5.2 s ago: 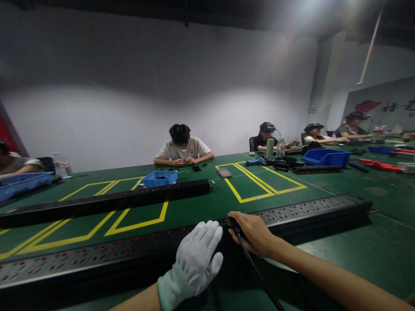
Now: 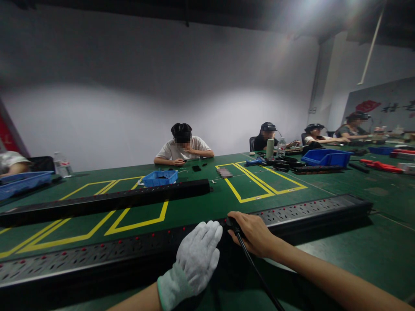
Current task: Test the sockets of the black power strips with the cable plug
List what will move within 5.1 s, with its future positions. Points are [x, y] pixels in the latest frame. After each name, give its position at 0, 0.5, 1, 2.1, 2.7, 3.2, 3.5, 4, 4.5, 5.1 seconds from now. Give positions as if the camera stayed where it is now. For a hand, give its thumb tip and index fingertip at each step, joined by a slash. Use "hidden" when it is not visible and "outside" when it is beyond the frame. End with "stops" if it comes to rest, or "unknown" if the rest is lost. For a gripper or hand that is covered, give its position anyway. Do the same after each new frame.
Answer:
left hand: [215, 250]/[223, 229] [216, 251]/[223, 229] [216, 252]/[223, 230] [215, 252]/[224, 231] [215, 252]/[224, 231] [215, 252]/[224, 232] [215, 252]/[224, 231] [213, 251]/[224, 231] [214, 246]/[223, 228] [214, 238]/[216, 220]
right hand: [233, 231]/[229, 219] [225, 235]/[230, 220] [224, 236]/[232, 222] [228, 236]/[228, 219] [228, 236]/[228, 219] [229, 236]/[228, 219] [229, 235]/[228, 219] [231, 233]/[228, 219] [229, 227]/[231, 221] [229, 222]/[230, 221]

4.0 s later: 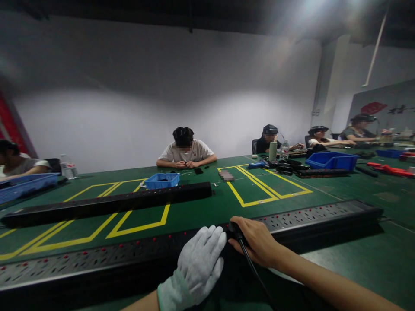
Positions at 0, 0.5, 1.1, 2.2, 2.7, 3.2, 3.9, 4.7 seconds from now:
black plug with cable: [235, 230] [236, 230] [235, 231] [252, 217] [246, 220] [249, 224] stops
left hand: [215, 258]/[226, 237] [216, 253]/[225, 234] [216, 244]/[218, 225] [248, 246]/[245, 221] [236, 231]/[246, 224] [239, 218]/[243, 221] [234, 249]/[236, 226] [232, 258]/[240, 233]
right hand: [233, 239]/[230, 224] [231, 233]/[233, 227] [232, 228]/[232, 226] [246, 213]/[250, 211] [239, 219]/[243, 219] [241, 223]/[245, 219] [244, 226]/[247, 221] [245, 227]/[246, 219]

